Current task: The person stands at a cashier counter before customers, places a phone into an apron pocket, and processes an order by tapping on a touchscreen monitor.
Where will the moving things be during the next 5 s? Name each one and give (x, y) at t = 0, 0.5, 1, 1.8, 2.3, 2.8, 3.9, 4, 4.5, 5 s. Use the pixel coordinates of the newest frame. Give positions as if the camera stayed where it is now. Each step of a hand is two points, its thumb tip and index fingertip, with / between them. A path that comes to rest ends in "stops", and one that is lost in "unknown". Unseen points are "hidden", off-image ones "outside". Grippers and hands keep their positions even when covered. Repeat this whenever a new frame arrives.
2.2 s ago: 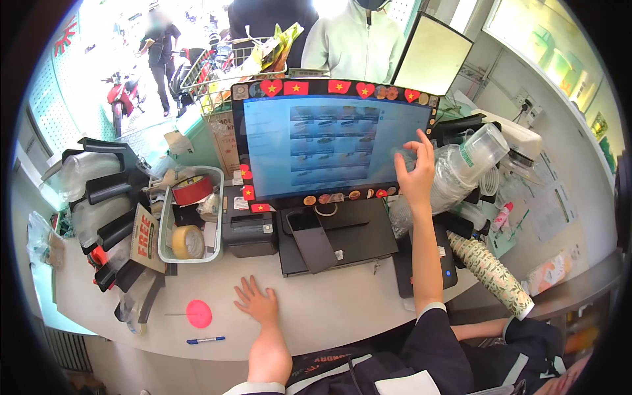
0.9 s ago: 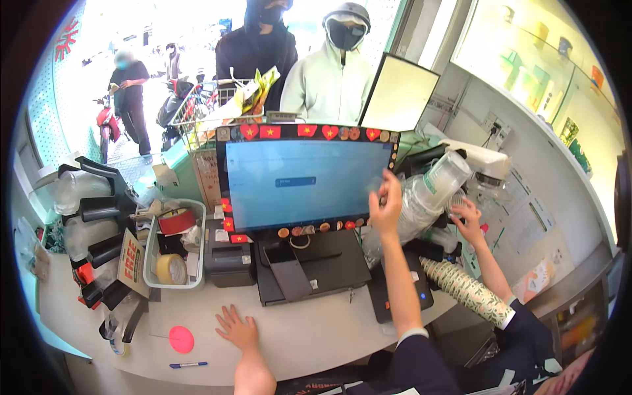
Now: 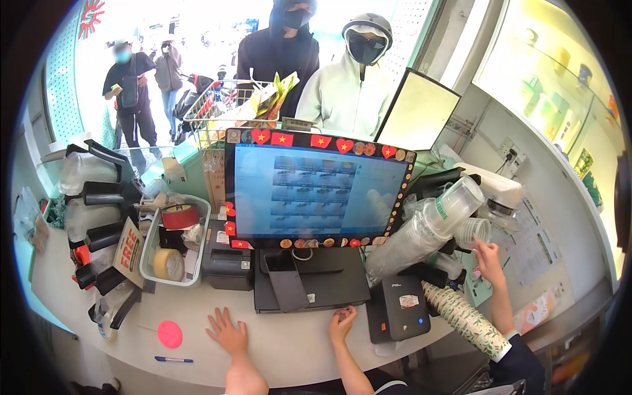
right hand: (340, 312)/(349, 307) (345, 307)/(343, 311) (344, 312)/(343, 309) (345, 310)/(339, 316) (342, 312)/(338, 314) (341, 313)/(334, 317) (338, 312)/(332, 319) (337, 312)/(332, 318) (336, 312)/(335, 313) (321, 320)/(324, 318)

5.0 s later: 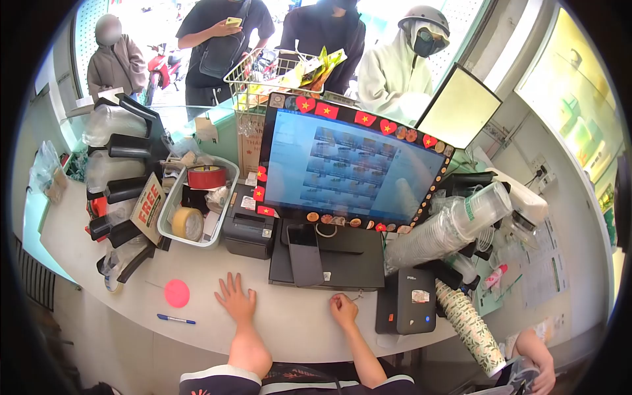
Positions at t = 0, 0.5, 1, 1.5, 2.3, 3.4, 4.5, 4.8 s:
right hand: (331, 301)/(334, 299) (326, 303)/(328, 300) (344, 216)/(348, 206) (371, 206)/(374, 197) (371, 216)/(373, 210) (362, 244)/(359, 245) (352, 251)/(349, 251) (352, 251)/(350, 252)

